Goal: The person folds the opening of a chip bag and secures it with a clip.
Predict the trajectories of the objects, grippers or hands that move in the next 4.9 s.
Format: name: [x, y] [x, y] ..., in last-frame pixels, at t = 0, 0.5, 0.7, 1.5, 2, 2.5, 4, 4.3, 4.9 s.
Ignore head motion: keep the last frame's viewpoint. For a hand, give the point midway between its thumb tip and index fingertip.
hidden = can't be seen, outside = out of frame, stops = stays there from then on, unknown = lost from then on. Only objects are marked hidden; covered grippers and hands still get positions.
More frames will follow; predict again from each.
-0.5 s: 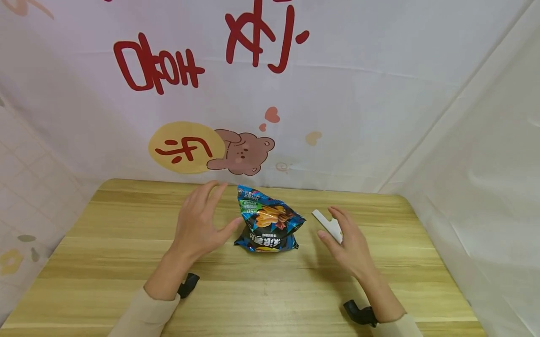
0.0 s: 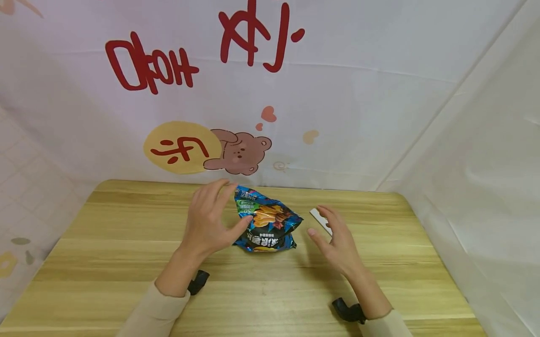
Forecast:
left hand: [245, 201] [260, 201] [266, 201] [279, 204] [280, 206] [277, 203] [271, 204] [271, 206] [276, 204]
right hand: [313, 219] [306, 217] [301, 216] [292, 216] [293, 219] stops

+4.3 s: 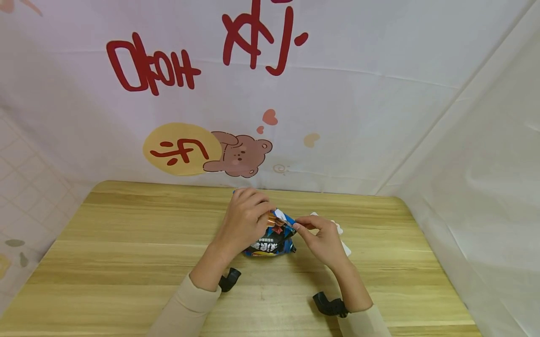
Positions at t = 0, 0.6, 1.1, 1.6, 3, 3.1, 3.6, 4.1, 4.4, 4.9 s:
white plastic bag clip: [339, 233] [339, 233] [339, 233] [339, 233] [339, 233] [339, 233] [339, 233] [339, 233] [339, 233] [325, 232]
right hand: [295, 227] [294, 226] [293, 228] [296, 229] [297, 229] [298, 229] [303, 230] [322, 223] [327, 222] [329, 227]

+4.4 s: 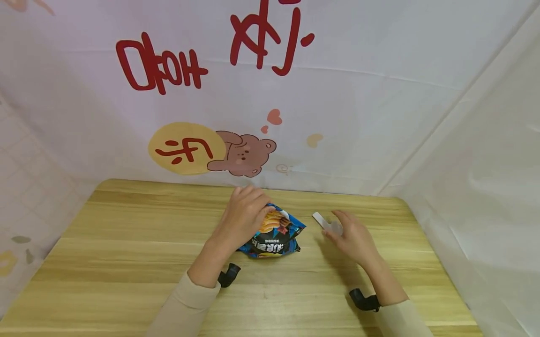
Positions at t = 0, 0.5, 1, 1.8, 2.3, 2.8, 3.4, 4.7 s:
white plastic bag clip: [332, 228] [332, 230] [329, 228] [327, 226] [329, 218] [322, 212] [315, 210] [308, 213]
right hand: [330, 222] [332, 227] [333, 230] [333, 226] [332, 219] [329, 211] [317, 214] [305, 222]

